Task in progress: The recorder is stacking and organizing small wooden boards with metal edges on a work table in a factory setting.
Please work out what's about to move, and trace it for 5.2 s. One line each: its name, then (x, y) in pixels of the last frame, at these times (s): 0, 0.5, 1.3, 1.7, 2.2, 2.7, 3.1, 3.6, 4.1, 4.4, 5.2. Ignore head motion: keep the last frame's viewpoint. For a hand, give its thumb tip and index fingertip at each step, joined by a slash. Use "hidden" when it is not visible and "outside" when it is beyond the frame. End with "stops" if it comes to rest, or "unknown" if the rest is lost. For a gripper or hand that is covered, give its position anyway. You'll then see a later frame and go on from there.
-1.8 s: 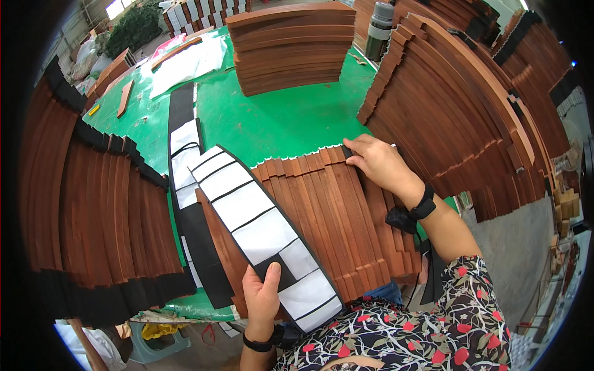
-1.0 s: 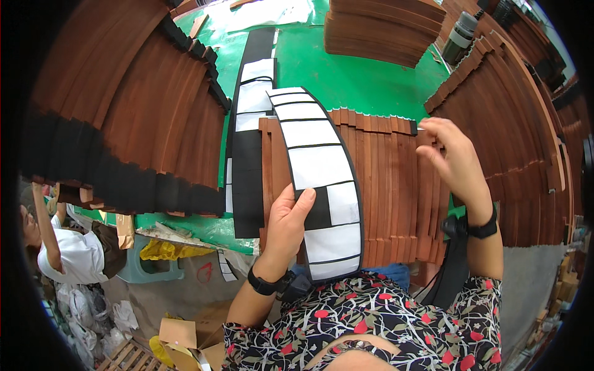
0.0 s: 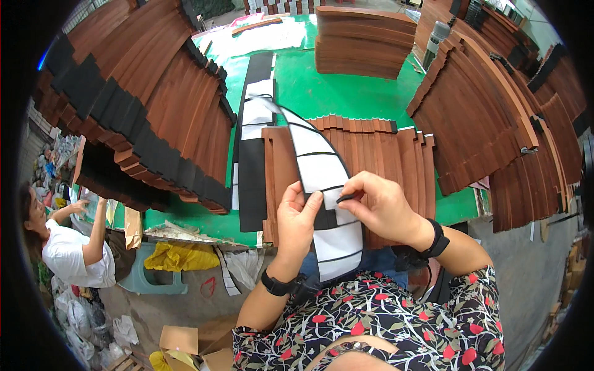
white sticker backing sheet with black grid: (321, 178) (305, 170) (300, 164) stops
small black adhesive pad: (345, 198) (334, 152) (344, 174) (397, 123) (392, 133) stops
left hand: (318, 193)/(311, 179) (316, 197)/(285, 164) (336, 193)/(326, 173) (378, 248)/(383, 211) unknown
right hand: (344, 209)/(347, 193) (344, 152)/(323, 150) (348, 183)/(340, 166) (395, 124)/(395, 114) (391, 141)/(394, 122) (390, 141)/(390, 124) (390, 141)/(390, 124) (389, 141)/(389, 124) (388, 141)/(389, 123) (393, 142)/(391, 121) (390, 138)/(388, 124)

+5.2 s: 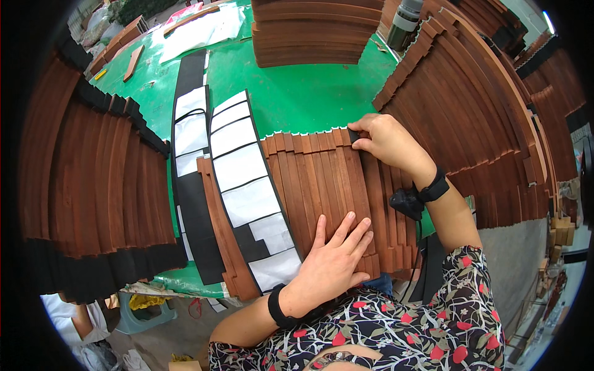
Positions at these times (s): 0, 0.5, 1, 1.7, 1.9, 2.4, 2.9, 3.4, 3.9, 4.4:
white sticker backing sheet with black grid: (248, 194) (248, 194) (248, 194) (252, 211) (267, 202) (273, 211) (277, 215) (274, 236) (254, 218) (250, 216)
small black adhesive pad: hidden hidden hidden (257, 241) (270, 235) (271, 249) (300, 280) (356, 259) (372, 185) (386, 159)
curved brown wooden slat: (370, 198) (374, 198) (378, 198) (366, 217) (366, 217) hidden hidden hidden hidden hidden
right hand: (356, 143)/(352, 124) (357, 144)/(352, 127) (373, 151)/(355, 129) (354, 175)/(340, 152) (300, 252)/(282, 227) (290, 256)/(293, 245) (309, 293)/(309, 286) (351, 267)/(359, 246) (372, 201)/(367, 167) (385, 175)/(385, 148)

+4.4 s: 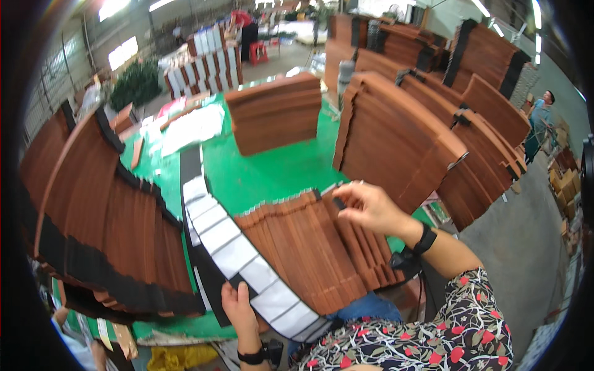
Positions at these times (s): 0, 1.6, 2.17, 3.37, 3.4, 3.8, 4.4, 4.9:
white sticker backing sheet with black grid: (252, 271) (242, 265) (243, 264) (245, 264) (244, 263) (244, 263) (242, 260) (261, 255)
small black adhesive pad: (339, 202) (311, 196) (310, 196) (310, 196) (310, 195) (310, 199) stops
left hand: (242, 285)/(238, 278) (253, 295)/(247, 291) (253, 294)/(247, 291) (254, 294)/(248, 290) (254, 294)/(248, 290) (258, 294)/(249, 292) (251, 287)/(245, 280) (259, 282)/(262, 275)
right hand: (341, 214)/(335, 195) (318, 206)/(315, 189) (317, 206)/(315, 190) (317, 205)/(315, 189) (317, 204)/(315, 189) (315, 207)/(311, 194) (327, 208)/(321, 194) (281, 289)/(264, 271)

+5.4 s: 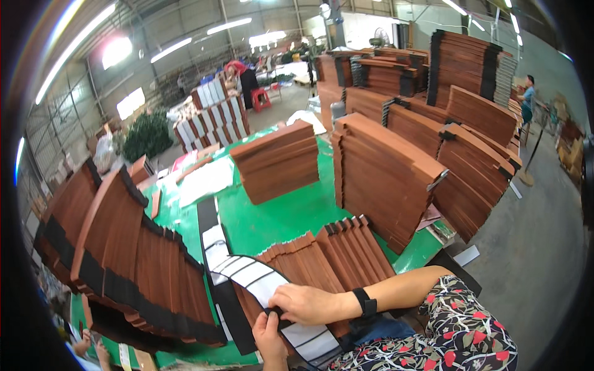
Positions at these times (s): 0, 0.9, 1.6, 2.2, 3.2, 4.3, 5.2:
white sticker backing sheet with black grid: (271, 290) (285, 310) (264, 302) (261, 297) (262, 299) (260, 297) (262, 285)
small black adhesive pad: (276, 313) (280, 308) (319, 234) (312, 226) (316, 232) (315, 222) (323, 183)
left hand: (273, 311)/(277, 312) (276, 312)/(280, 313) (259, 314)/(265, 317) (264, 321)/(268, 317) (266, 324)/(271, 323) (265, 323)/(242, 309) (358, 310)/(347, 281)
right hand: (284, 319)/(274, 305) (288, 308)/(280, 300) (326, 238)/(320, 230) (318, 230)/(320, 224) (319, 238)/(323, 229) (322, 223)/(328, 221) (328, 187)/(330, 178)

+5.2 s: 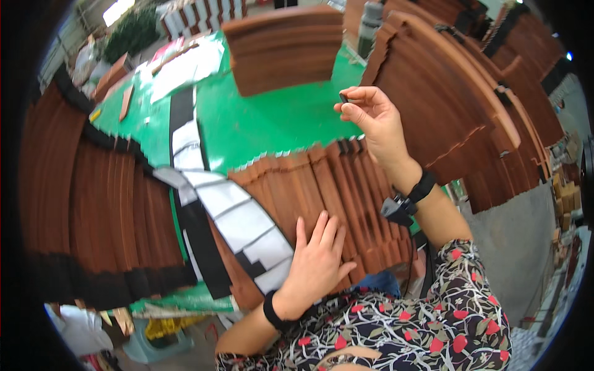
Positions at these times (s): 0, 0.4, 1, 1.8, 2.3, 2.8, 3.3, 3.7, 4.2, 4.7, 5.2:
white sticker backing sheet with black grid: (245, 227) (245, 227) (245, 227) (245, 227) (245, 227) (245, 227) (245, 227) (244, 241) (281, 258) (273, 254) (279, 243)
small black adhesive pad: (343, 97) (322, 153) (315, 155) (313, 157) (311, 154) (313, 163) (314, 160) stops
small black adhesive pad: hidden hidden hidden hidden hidden hidden hidden hidden (274, 282) (282, 281) (287, 276)
curved brown wooden slat: (331, 199) (332, 212) stops
right hand: (344, 104)/(348, 93) (320, 159)/(325, 152) (318, 165)/(322, 156) (316, 167)/(321, 161) (315, 166)/(318, 161) (316, 176)/(312, 161) (317, 151)/(319, 117) (288, 258)/(280, 240) (310, 259)/(305, 250) (296, 291)/(286, 277) (291, 280)/(296, 276)

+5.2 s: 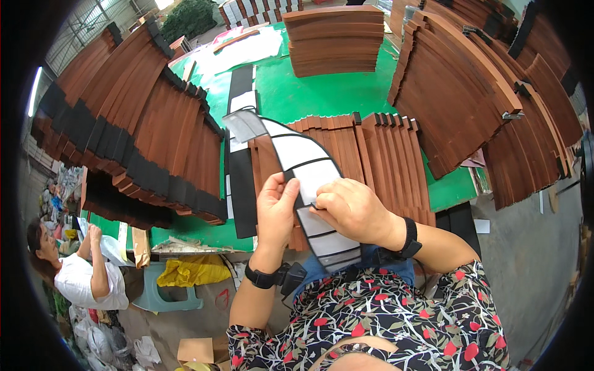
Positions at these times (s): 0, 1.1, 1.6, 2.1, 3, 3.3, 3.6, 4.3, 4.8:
white sticker backing sheet with black grid: (314, 181) (277, 149) (277, 149) (277, 149) (277, 149) (277, 149) (277, 149) (277, 149) (286, 162)
small black adhesive pad: (314, 204) (348, 117) stops
small black adhesive pad: (289, 176) (259, 180) (259, 180) (259, 180) (259, 180) (259, 180) (259, 180) (270, 171) (280, 164)
curved brown wooden slat: (367, 162) (367, 162) (367, 162) (367, 162) (367, 162) (367, 162) (367, 167) (370, 173) (355, 148)
left hand: (295, 179)/(296, 173) (359, 225)/(364, 185) stops
right hand: (316, 213)/(322, 203) (357, 133)/(354, 115) (357, 136)/(353, 120) (356, 135)/(354, 118) (357, 134)/(353, 118) (355, 135)/(351, 119) (358, 137)/(351, 122) (363, 138)/(358, 119) (290, 182)/(284, 157)

